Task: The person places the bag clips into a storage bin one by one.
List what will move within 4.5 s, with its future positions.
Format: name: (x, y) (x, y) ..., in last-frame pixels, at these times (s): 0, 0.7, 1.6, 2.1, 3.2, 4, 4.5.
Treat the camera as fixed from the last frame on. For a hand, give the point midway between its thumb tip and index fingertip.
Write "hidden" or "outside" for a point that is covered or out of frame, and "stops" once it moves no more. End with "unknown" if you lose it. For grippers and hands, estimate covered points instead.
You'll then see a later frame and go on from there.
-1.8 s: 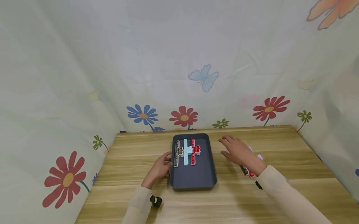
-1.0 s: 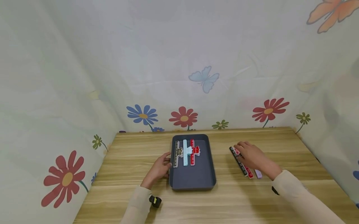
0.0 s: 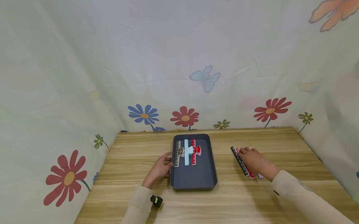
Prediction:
long black bag clip: (240, 161) (238, 161) (234, 154) (228, 151) (211, 143) (189, 151) (183, 158)
right hand: (236, 155) (236, 154) (231, 150) (225, 148) (208, 141) (187, 148) (182, 155)

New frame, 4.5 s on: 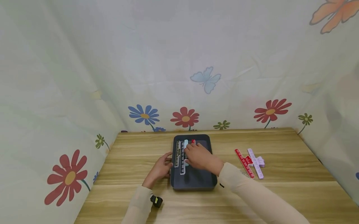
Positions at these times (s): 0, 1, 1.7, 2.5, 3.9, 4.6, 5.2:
long black bag clip: (183, 159) (178, 166) (176, 169) stops
right hand: (182, 155) (176, 162) (174, 163) (180, 159) (218, 150) (238, 154) (241, 159)

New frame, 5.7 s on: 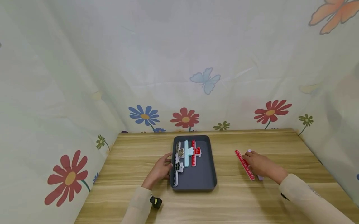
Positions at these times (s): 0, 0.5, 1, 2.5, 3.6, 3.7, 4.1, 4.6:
long red bag clip: (245, 164) (244, 165) (243, 165) (235, 156) (220, 148) (218, 148) (209, 147) (199, 149)
right hand: (240, 161) (240, 161) (239, 161) (232, 154) (217, 147) (216, 147) (207, 145) (198, 148)

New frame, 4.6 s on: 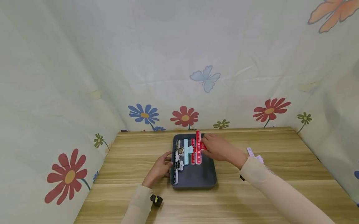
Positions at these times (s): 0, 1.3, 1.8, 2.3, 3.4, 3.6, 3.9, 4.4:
long red bag clip: (199, 147) (188, 165) (185, 166) stops
right hand: (198, 146) (187, 161) (184, 162) (181, 160) (193, 149) (199, 147) (208, 145) (226, 144)

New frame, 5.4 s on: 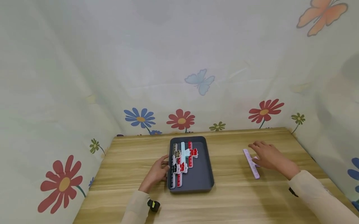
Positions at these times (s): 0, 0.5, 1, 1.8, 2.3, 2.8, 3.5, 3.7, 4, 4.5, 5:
long lavender bag clip: (252, 164) (253, 163) (251, 163) (251, 161) (247, 160) (244, 158) (240, 155) (238, 155) (232, 153) (223, 150) (212, 150)
right hand: (245, 152) (249, 159) (248, 160) (248, 159) (244, 158) (240, 156) (235, 154) (233, 154) (229, 152) (220, 150) (211, 150)

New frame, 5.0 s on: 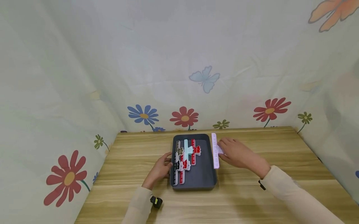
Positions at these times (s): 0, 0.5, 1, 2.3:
long lavender bag clip: (216, 151) (206, 155) (199, 161) (194, 169)
right hand: (214, 149) (204, 153) (197, 158) (192, 165)

